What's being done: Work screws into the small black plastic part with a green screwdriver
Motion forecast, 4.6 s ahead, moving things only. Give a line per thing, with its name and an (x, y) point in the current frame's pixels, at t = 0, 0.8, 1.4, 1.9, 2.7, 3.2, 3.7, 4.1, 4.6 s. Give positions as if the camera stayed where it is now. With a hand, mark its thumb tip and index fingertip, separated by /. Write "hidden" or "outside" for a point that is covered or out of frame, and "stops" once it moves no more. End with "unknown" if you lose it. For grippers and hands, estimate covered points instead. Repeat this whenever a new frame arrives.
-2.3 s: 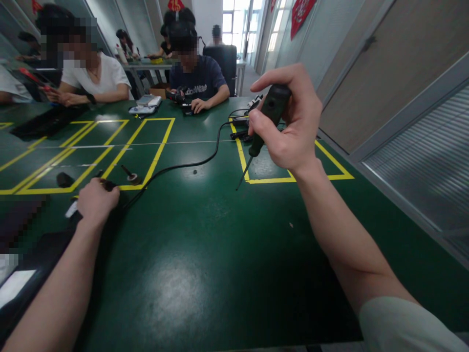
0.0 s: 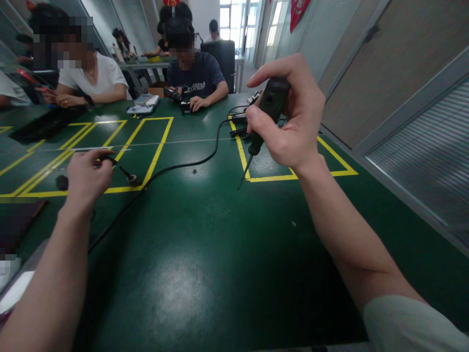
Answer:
green-handled screwdriver: (263, 124) (265, 122) (265, 122) (266, 122) (267, 121) (272, 122) (266, 136) (266, 140) (264, 142)
small black plastic part: (108, 159) (128, 178) (136, 171) (222, 204) (227, 203) (230, 202) stops
metal gear with dark shaft: (131, 177) (131, 177) (141, 170) (225, 202) (230, 201) stops
left hand: (111, 159)/(112, 152) (136, 176)/(131, 165) (145, 170)/(146, 160) (225, 215)/(237, 207) (231, 213)/(242, 209) (231, 211)/(238, 215) (230, 213)/(236, 216) (226, 215)/(237, 216) (226, 218)/(239, 214)
right hand: (244, 115)/(247, 95) (247, 114)/(250, 95) (249, 111)/(253, 93) (248, 109)/(253, 94) (248, 112)/(254, 92) (257, 106)/(258, 88) (256, 125)/(253, 108) (253, 131)/(250, 113) (256, 137)/(246, 114)

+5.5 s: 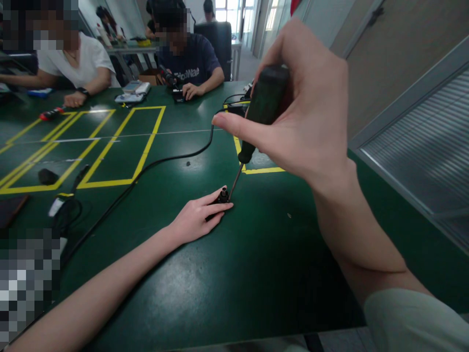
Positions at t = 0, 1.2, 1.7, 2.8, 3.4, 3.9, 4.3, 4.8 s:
green-handled screwdriver: (256, 125) (254, 137) (258, 140) (254, 141) (255, 139) stops
right hand: (201, 131)/(254, 94) (233, 109)/(242, 104) (253, 125)/(245, 114) (232, 126)/(253, 121) (247, 121)/(256, 118) (231, 120)/(260, 115) (227, 122)/(255, 113) (222, 132)/(248, 114)

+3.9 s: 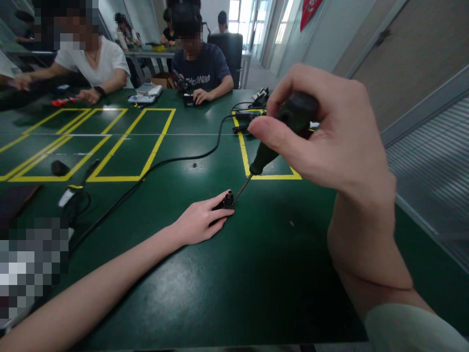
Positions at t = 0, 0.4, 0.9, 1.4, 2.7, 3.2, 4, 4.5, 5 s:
green-handled screwdriver: (270, 146) (272, 144) (272, 144) (316, 130) (294, 152) (290, 153) (272, 145) (277, 149) (278, 153)
left hand: (222, 219)/(233, 214) (223, 218)/(233, 214) (223, 220)/(239, 205) (221, 219)/(236, 206) (227, 247)/(243, 220) (229, 248)/(244, 216) (230, 236)/(242, 211) stops
right hand: (252, 127)/(278, 124) (248, 129)/(273, 122) (242, 137)/(267, 123) (297, 84)/(327, 97) (283, 130)/(301, 133) (281, 132)/(297, 132) (258, 131)/(276, 118) (274, 135)/(280, 130) (254, 137)/(286, 138)

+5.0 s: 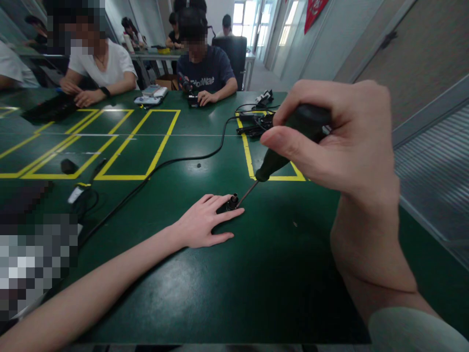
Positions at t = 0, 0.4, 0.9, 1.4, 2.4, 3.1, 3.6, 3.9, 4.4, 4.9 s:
green-handled screwdriver: (278, 154) (276, 150) (273, 151) (274, 154) (299, 143) (290, 150) (276, 154) (272, 156) (265, 156) (271, 159)
left hand: (231, 234)/(244, 211) (232, 234)/(243, 210) (232, 234)/(243, 210) (230, 233)/(244, 210) (227, 231)/(240, 210) (221, 230)/(234, 217) (228, 231)/(242, 213) (229, 233)/(243, 212) (229, 232)/(243, 213) (225, 229)/(239, 215)
right hand: (257, 139)/(286, 141) (256, 137)/(276, 129) (267, 150)/(269, 137) (259, 147)/(272, 143) (296, 110)/(303, 119) (277, 126)/(297, 125) (259, 135)/(279, 132) (253, 142)/(274, 137) (246, 154)/(265, 138) (260, 137)/(280, 146)

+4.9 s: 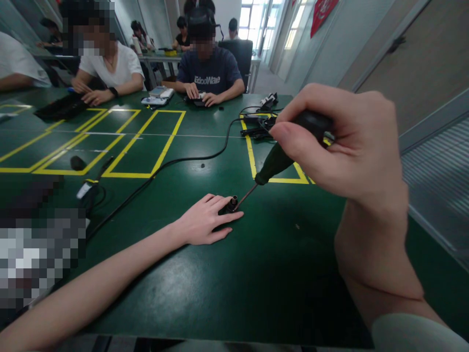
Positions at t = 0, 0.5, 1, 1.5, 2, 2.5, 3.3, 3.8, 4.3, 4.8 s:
green-handled screwdriver: (279, 157) (275, 159) (275, 156) (275, 159) (277, 164) (279, 164) (278, 155) (326, 138) (323, 144) (326, 146)
left hand: (229, 229)/(242, 214) (230, 226)/(243, 212) (231, 225)/(242, 211) (230, 225)/(242, 211) (231, 225)/(242, 211) (230, 225)/(242, 211) (230, 224)/(243, 208) (231, 230)/(246, 213) (230, 230)/(238, 218) (227, 210)/(227, 194)
right hand: (269, 136)/(289, 145) (280, 144)/(280, 147) (269, 142)/(278, 143) (272, 150)/(272, 145) (273, 148)/(285, 154) (265, 143)/(287, 147) (281, 145)/(293, 135) (329, 100)/(347, 108) (326, 120)/(346, 116) (325, 125)/(349, 118)

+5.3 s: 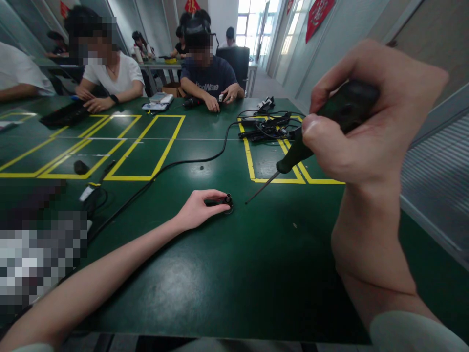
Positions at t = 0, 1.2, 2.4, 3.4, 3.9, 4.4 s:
green-handled screwdriver: (303, 147) (301, 148) (303, 148) (263, 174) stops
small black plastic part: (226, 202) (220, 183) (215, 205) (217, 206) (193, 185) (138, 170)
metal gear with dark shaft: (229, 203) (230, 203) (230, 203) (228, 203) (202, 181) (145, 164)
left hand: (230, 207)/(230, 201) (222, 189)/(222, 181) (201, 175)/(205, 174) (234, 220)/(229, 207) (210, 191)/(199, 192) (153, 168)/(143, 169)
right hand: (303, 127)/(318, 123) (302, 123)/(318, 124) (304, 129)/(319, 127) (259, 163)/(263, 158) stops

